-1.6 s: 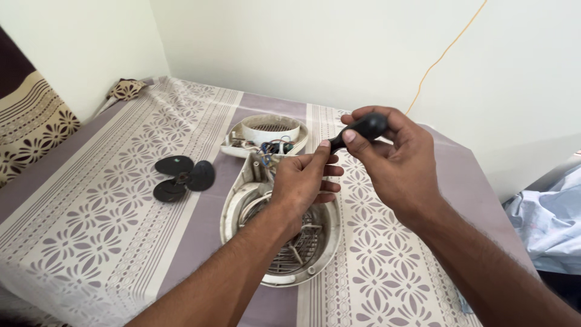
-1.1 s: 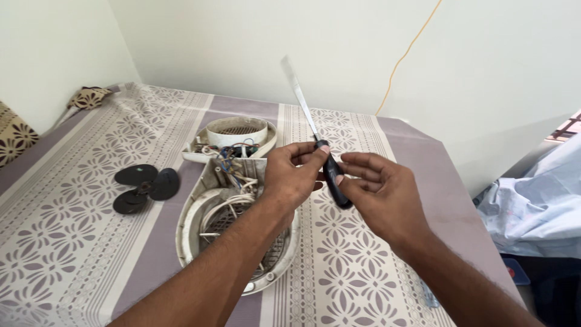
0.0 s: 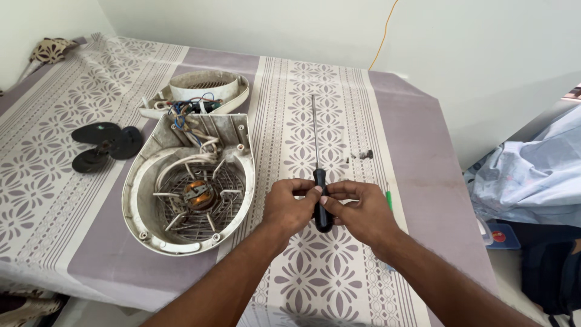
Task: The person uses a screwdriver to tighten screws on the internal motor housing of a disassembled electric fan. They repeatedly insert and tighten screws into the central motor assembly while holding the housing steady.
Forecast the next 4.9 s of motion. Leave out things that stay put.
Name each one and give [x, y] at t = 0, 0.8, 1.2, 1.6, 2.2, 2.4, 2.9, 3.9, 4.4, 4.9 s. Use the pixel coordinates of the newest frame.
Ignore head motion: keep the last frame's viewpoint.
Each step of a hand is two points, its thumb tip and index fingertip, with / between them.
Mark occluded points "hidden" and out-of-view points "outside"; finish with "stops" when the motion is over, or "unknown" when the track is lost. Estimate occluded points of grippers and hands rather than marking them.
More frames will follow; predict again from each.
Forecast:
black-handled screwdriver: [320, 174] [311, 206] stops
small metal screw: [347, 160] [347, 160] [347, 160] [347, 160] [349, 170] [350, 173] [352, 180] [351, 170] [345, 162] [328, 154]
left hand: [318, 190]/[314, 189] [305, 223]/[302, 219] [305, 225]/[301, 221] [304, 225]/[297, 218] [347, 176]/[346, 171] [354, 180]/[352, 171] [348, 185]/[347, 176] [348, 177]/[347, 176] [342, 166]/[341, 166] [325, 159]/[323, 157]
right hand: [324, 200]/[324, 193] [312, 228]/[313, 222] [310, 229]/[311, 225] [313, 231]/[314, 228] [357, 185]/[358, 184] [364, 183]/[368, 179] [357, 190]/[360, 183] [356, 181]/[356, 177] [349, 167]/[351, 166] [332, 158]/[331, 155]

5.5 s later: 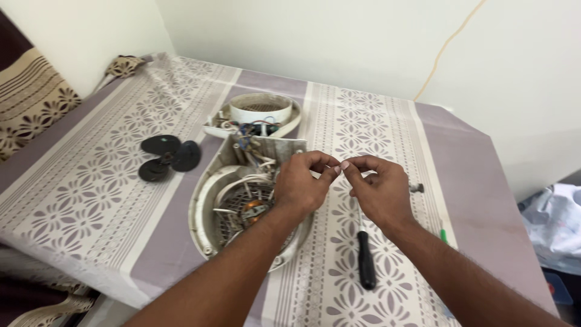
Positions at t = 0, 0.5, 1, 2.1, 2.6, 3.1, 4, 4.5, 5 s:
small metal screw: [341, 165] [286, 171] [279, 188] hidden hidden hidden hidden hidden hidden
left hand: [338, 171]/[334, 169] [282, 177]/[282, 174] [256, 207]/[232, 176] [280, 243]/[230, 181] [280, 243]/[233, 180] [283, 239]/[233, 178] [280, 230]/[281, 224] [276, 226]/[268, 226] [274, 233]/[269, 220]
right hand: [344, 165]/[344, 166] [290, 173]/[294, 171] [285, 192]/[284, 184] [296, 230]/[288, 222] [298, 229]/[287, 224] [299, 227]/[289, 221] [287, 220]/[287, 214] [290, 222]/[291, 215] [284, 228]/[290, 218]

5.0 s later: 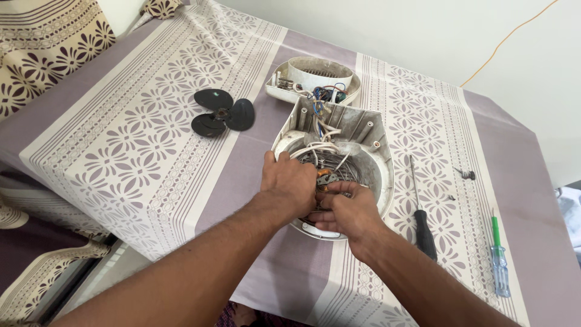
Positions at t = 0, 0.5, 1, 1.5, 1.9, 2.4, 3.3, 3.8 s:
left hand: [309, 203]/[304, 189] [319, 199]/[303, 186] [314, 197]/[299, 180] [313, 201]/[295, 182] [309, 193]/[301, 191] [311, 189]/[304, 193] [307, 187]/[303, 193] [303, 176]/[300, 174]
right hand: [322, 199]/[326, 190] [322, 198]/[328, 189] [324, 197]/[317, 196] [327, 192]/[319, 193] [327, 196]/[313, 194] [333, 194]/[320, 192] [337, 181]/[323, 183] [354, 185]/[350, 182]

